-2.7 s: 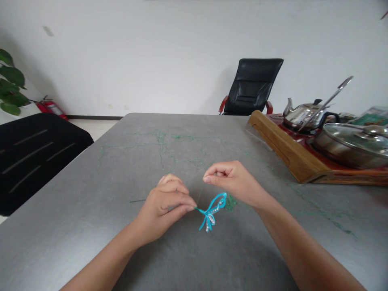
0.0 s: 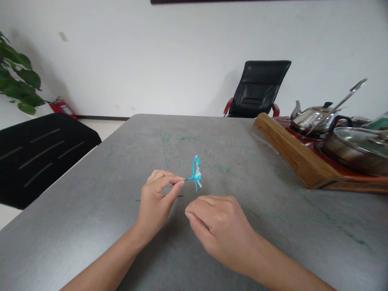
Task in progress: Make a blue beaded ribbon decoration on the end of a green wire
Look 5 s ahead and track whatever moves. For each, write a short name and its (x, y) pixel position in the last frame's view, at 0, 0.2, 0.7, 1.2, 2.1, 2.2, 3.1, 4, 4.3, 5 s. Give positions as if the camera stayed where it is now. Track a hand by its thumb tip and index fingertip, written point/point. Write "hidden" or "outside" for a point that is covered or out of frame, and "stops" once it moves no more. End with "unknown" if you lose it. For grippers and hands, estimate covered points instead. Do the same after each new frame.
blue beaded ribbon decoration: (196, 175) (203, 180) (214, 207) (209, 196) (202, 180) (206, 182) (204, 183) (208, 181) (215, 211) (201, 178)
thin green thread: (185, 199) (192, 195) (206, 192) (201, 189) (190, 199) (195, 197) (200, 188) (196, 196) (205, 195) (193, 191)
left hand: (183, 182)/(185, 184) (187, 187)/(191, 188) (194, 200)/(202, 205) (192, 195)/(197, 198) (186, 187)/(189, 189) (188, 190)/(192, 192) (187, 187)/(191, 192) (188, 190)/(192, 193) (195, 201)/(203, 207) (185, 185)/(188, 188)
right hand: (194, 212)/(193, 224) (202, 203)/(201, 216) (215, 181)/(211, 189) (207, 184)/(207, 188) (200, 207)/(200, 221) (204, 202)/(203, 214) (202, 189)/(205, 193) (206, 199)/(203, 211) (212, 183)/(209, 193) (198, 195)/(203, 200)

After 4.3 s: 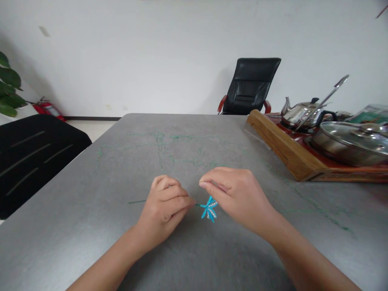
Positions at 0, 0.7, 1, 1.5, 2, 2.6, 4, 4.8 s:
blue beaded ribbon decoration: (209, 209) (195, 177) (188, 171) (207, 179) (213, 212) (189, 171) (201, 195) (177, 157)
thin green thread: (198, 194) (187, 190) (179, 196) (192, 194) (199, 195) (180, 194) (193, 189) (229, 208)
left hand: (189, 201)/(197, 206) (178, 184)/(181, 187) (173, 180)/(176, 183) (185, 193)/(189, 195) (192, 207)/(197, 210) (174, 181)/(176, 183) (184, 192)/(184, 195) (167, 165)/(165, 171)
right hand: (205, 181)/(202, 191) (192, 193)/(198, 199) (187, 207)/(186, 217) (201, 193)/(202, 206) (202, 181)/(203, 186) (185, 203)/(187, 212) (196, 192)/(199, 193) (220, 193)/(217, 175)

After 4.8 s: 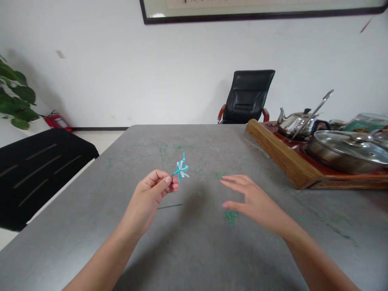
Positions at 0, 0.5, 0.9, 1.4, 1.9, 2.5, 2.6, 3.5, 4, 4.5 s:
blue beaded ribbon decoration: (181, 169) (193, 179) (195, 181) (198, 181) (206, 186) (208, 213) (210, 216) (196, 183) (197, 183) (206, 204)
thin green thread: (230, 217) (188, 193) (188, 197) (188, 197) (195, 196) (200, 199) (202, 200) (187, 198) (188, 201) (201, 195)
left hand: (172, 177)/(171, 182) (185, 186)/(184, 192) (186, 189)/(186, 192) (186, 190)/(186, 194) (191, 200)/(196, 203) (192, 201)/(199, 208) (194, 203)/(200, 209) (181, 188)/(183, 192) (181, 189)/(183, 192) (190, 199)/(195, 202)
right hand: (221, 202)/(218, 184) (190, 196)/(191, 196) (190, 202)/(187, 210) (194, 204)/(190, 209) (202, 197)/(196, 198) (206, 192)/(204, 195) (209, 190)/(207, 194) (190, 204)/(194, 209) (196, 209)/(193, 219) (210, 191)/(205, 196)

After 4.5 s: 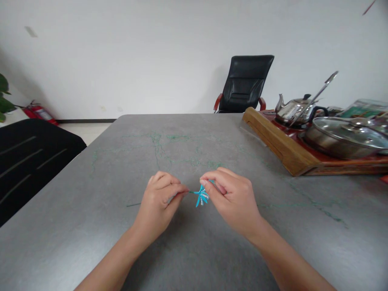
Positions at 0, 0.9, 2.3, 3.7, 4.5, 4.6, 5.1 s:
blue beaded ribbon decoration: (202, 195) (196, 177) (211, 213) (205, 199) (199, 183) (195, 176) (192, 174)
thin green thread: (196, 186) (187, 187) (200, 192) (197, 188) (189, 187) (185, 188) (180, 193)
left hand: (184, 190)/(189, 193) (178, 182)/(179, 185) (193, 201)/(197, 206) (189, 194)/(192, 197) (182, 185)/(183, 188) (179, 182)/(179, 184) (176, 181)/(178, 183)
right hand: (205, 181)/(201, 186) (191, 190)/(195, 194) (204, 178)/(204, 183) (204, 181)/(201, 187) (191, 188)/(197, 193) (187, 193)/(192, 198) (187, 202)/(183, 211)

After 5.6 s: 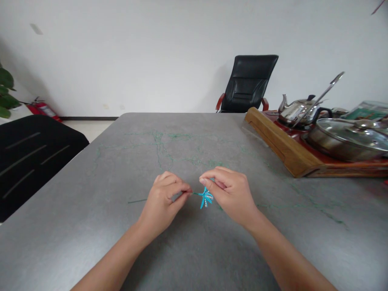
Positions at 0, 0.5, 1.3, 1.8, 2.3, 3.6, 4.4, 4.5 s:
blue beaded ribbon decoration: (206, 196) (215, 212) (192, 169) (204, 177) (213, 212) (196, 175) (209, 204) (203, 197)
thin green thread: (196, 186) (201, 194) (180, 190) (194, 186) (201, 194) (186, 187) (197, 190) (194, 187)
left hand: (190, 192)/(192, 196) (197, 201)/(198, 209) (175, 176)/(176, 178) (186, 186)/(188, 190) (197, 201)/(197, 208) (179, 179)/(181, 182) (191, 195)/(190, 200) (187, 190)/(186, 193)
right hand: (204, 178)/(200, 184) (203, 183)/(206, 186) (182, 200)/(182, 207) (201, 185)/(195, 192) (204, 181)/(206, 186) (196, 193)/(190, 199) (201, 182)/(203, 185) (197, 184)/(199, 188)

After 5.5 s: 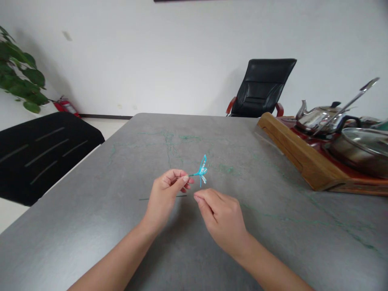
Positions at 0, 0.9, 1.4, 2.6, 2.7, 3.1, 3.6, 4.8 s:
blue beaded ribbon decoration: (202, 171) (219, 208) (219, 203) (213, 183) (214, 184) (213, 182) (217, 183) (204, 171)
thin green thread: (192, 187) (209, 192) (206, 193) (207, 186) (207, 186) (207, 185) (203, 193) (193, 191)
left hand: (190, 176)/(189, 179) (203, 196)/(206, 203) (202, 194)/(200, 199) (196, 189)/(202, 189) (196, 189)/(203, 190) (195, 189)/(196, 193) (196, 192)/(200, 194) (186, 178)/(187, 183)
right hand: (200, 197)/(194, 204) (217, 182)/(213, 186) (209, 191)/(212, 196) (216, 187)/(208, 189) (216, 185)/(209, 188) (216, 186)/(209, 189) (212, 195)/(206, 201) (198, 201)/(199, 209)

